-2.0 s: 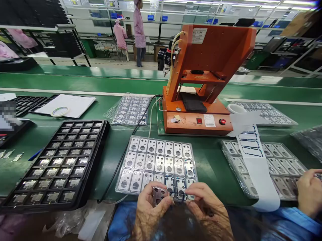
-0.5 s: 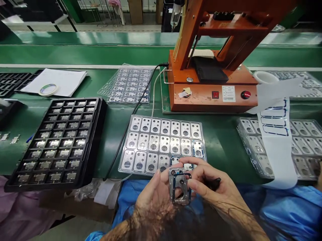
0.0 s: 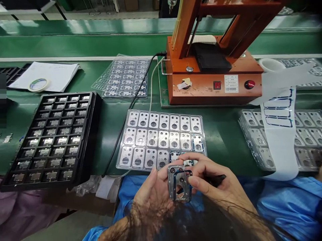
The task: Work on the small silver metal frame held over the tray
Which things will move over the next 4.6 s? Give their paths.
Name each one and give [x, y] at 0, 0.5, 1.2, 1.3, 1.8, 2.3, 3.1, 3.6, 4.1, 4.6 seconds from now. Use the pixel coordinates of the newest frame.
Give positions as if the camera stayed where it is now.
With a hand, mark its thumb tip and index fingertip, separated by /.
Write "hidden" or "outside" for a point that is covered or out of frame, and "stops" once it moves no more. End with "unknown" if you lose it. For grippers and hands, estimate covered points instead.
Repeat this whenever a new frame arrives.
thin blue adhesive gasket: [181, 182] [181, 183] [180, 184] [180, 185] [181, 186] [179, 186] stops
black tweezers: [214, 179] [215, 180] [215, 183] [214, 183] [217, 184] [216, 184] [223, 192] [221, 191] [218, 189] [218, 189]
right hand: [182, 175]/[190, 190] [183, 178]/[190, 191] [182, 179]/[189, 191] [181, 179]/[189, 192] [184, 178]/[190, 190] [179, 178]/[189, 191] [184, 181]/[189, 195] [183, 180]/[190, 196] [181, 179]/[189, 195] [180, 179]/[188, 195]

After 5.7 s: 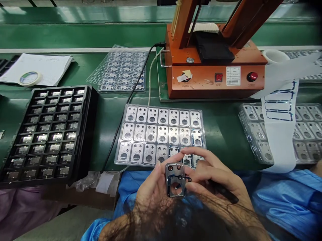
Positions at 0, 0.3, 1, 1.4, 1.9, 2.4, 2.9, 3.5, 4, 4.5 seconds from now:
black tweezers: [222, 191] [225, 194] [219, 192] [216, 188] [210, 185] [208, 184] [209, 184] [208, 188] [204, 191] [207, 196]
left hand: [171, 162]/[182, 155] [173, 163]/[182, 156] [167, 163]/[179, 153] [166, 164]/[179, 155] [167, 163]/[180, 157] [173, 163]/[180, 157] [173, 167]/[179, 158] [182, 175]/[181, 160] [175, 174]/[177, 161] [176, 171]/[179, 160]
right hand: [180, 180]/[184, 189] [182, 182]/[188, 189] [180, 177]/[185, 187] [181, 173]/[183, 182] [181, 173]/[186, 184] [181, 170]/[186, 182] [182, 171]/[185, 180] [183, 172]/[185, 181] [187, 168]/[184, 172] [189, 170]/[185, 172]

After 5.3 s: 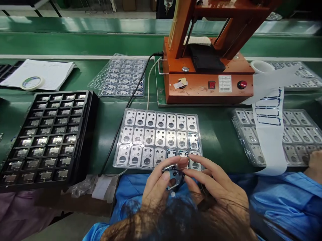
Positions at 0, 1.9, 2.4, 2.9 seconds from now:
small silver metal frame: [173, 178] [180, 187] [184, 186] [183, 187]
thin blue adhesive gasket: [173, 178] hidden hidden [183, 187]
left hand: [171, 168]/[175, 160] [182, 176]/[186, 164] [189, 183]/[199, 176] [167, 173]/[185, 168]
right hand: [189, 175]/[182, 172] [205, 168]/[191, 171] [238, 156]/[216, 157] [209, 167]/[202, 171]

